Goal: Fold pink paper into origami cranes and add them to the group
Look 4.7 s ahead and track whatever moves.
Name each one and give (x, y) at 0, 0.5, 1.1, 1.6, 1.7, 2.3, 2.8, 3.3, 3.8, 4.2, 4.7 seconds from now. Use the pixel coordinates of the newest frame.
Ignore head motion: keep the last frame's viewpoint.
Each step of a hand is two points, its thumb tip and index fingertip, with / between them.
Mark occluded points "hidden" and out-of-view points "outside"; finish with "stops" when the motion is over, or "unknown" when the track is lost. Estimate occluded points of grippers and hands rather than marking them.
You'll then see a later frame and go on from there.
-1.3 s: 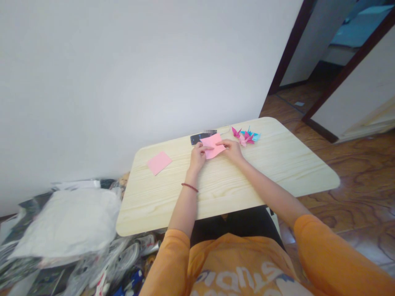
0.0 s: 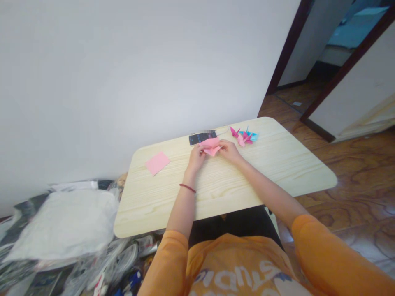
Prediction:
left hand: (204, 153)/(211, 148) (212, 147)/(202, 134) (214, 146)/(208, 142) (213, 144)/(212, 145) (213, 145)/(211, 143) (212, 145)/(210, 141) (211, 147)/(210, 146) (209, 145)/(207, 145) (210, 146)/(209, 145) stops
right hand: (219, 150)/(212, 149) (216, 146)/(216, 137) (214, 145)/(215, 144) (215, 144)/(216, 144) (214, 144)/(217, 146) (212, 147)/(216, 147) (214, 147)/(215, 145) (215, 146)/(214, 142) (215, 147)/(216, 144) (215, 148)/(218, 145) (215, 149)/(219, 146)

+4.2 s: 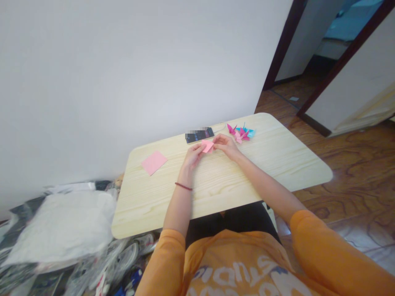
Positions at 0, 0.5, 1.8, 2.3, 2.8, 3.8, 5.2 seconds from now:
left hand: (207, 145)/(207, 144) (208, 146)/(207, 146) (212, 144)/(209, 141) (210, 142)/(208, 142) (205, 140)/(204, 140) (208, 142)/(202, 137) (203, 143)/(199, 138)
right hand: (211, 146)/(215, 142) (212, 146)/(216, 144) (213, 141)/(212, 139) (211, 142)/(213, 142) (211, 142)/(212, 142) (211, 145)/(212, 145) (210, 150)/(211, 150)

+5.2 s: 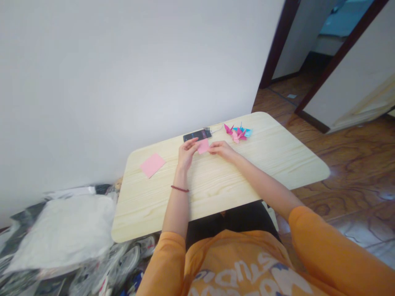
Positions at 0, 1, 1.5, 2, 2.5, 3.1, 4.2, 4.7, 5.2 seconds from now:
pink origami paper sheet: (202, 146) (203, 146) (203, 147) (204, 143) (205, 142) (207, 142) (208, 145) (210, 150) (208, 149)
left hand: (200, 144)/(197, 139) (204, 146)/(199, 140) (199, 143)/(193, 139) (203, 145)/(201, 143) (204, 145)/(203, 143) (205, 143)/(205, 143) (208, 145)/(207, 142) (208, 146)/(208, 147) (207, 145)/(207, 147)
right hand: (208, 151)/(209, 151) (207, 150)/(210, 151) (206, 152)/(209, 153) (210, 142)/(210, 144) (212, 140)/(213, 140) (212, 140)/(213, 139) (211, 142)/(211, 139) (210, 146)/(212, 143) (211, 148)/(210, 148)

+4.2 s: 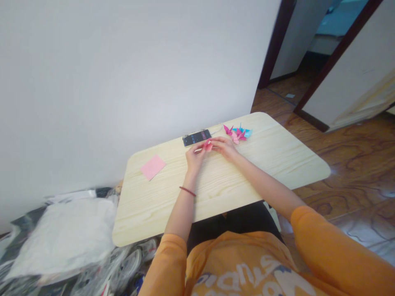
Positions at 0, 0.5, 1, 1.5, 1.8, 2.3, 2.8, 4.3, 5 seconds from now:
right hand: (211, 143)/(211, 140) (210, 147)/(211, 144) (211, 149)/(210, 149) (207, 147)/(209, 148) (210, 145)/(213, 146) (210, 145)/(213, 145) (209, 144)/(211, 145) (207, 148)/(212, 147) (211, 150)/(213, 152)

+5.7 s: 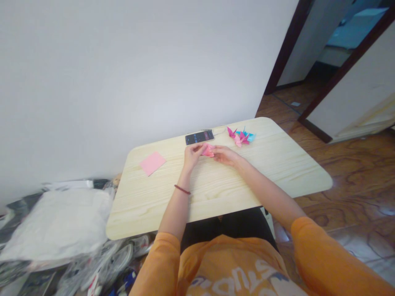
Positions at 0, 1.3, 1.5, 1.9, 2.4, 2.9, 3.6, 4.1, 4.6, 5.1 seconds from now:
right hand: (209, 152)/(210, 149) (209, 154)/(211, 153) (209, 154)/(211, 154) (208, 155)/(211, 154) (209, 153)/(212, 154) (208, 155)/(211, 155) stops

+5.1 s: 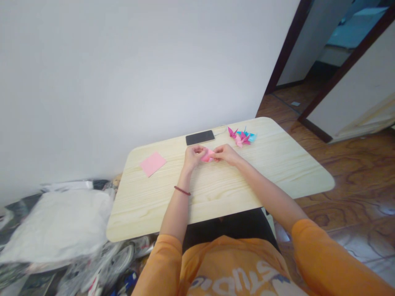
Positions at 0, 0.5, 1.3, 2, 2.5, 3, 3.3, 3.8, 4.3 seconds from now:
pink origami paper sheet: (208, 156) (209, 157) (208, 153) (206, 148) (211, 146) (213, 150) stops
left hand: (208, 149)/(207, 151) (210, 149)/(208, 151) (208, 147)/(207, 147) (202, 144)/(201, 142) (211, 149)/(206, 139) (211, 149)/(210, 145) (212, 146)/(213, 149) (213, 147)/(213, 150) (214, 150)/(213, 151)
right hand: (208, 157)/(212, 157) (208, 157)/(212, 158) (211, 153)/(215, 154) (210, 149)/(213, 145) (217, 144)/(215, 143) (215, 146)/(212, 144) (214, 145)/(215, 138) (214, 142)/(216, 138) (214, 142)/(215, 142)

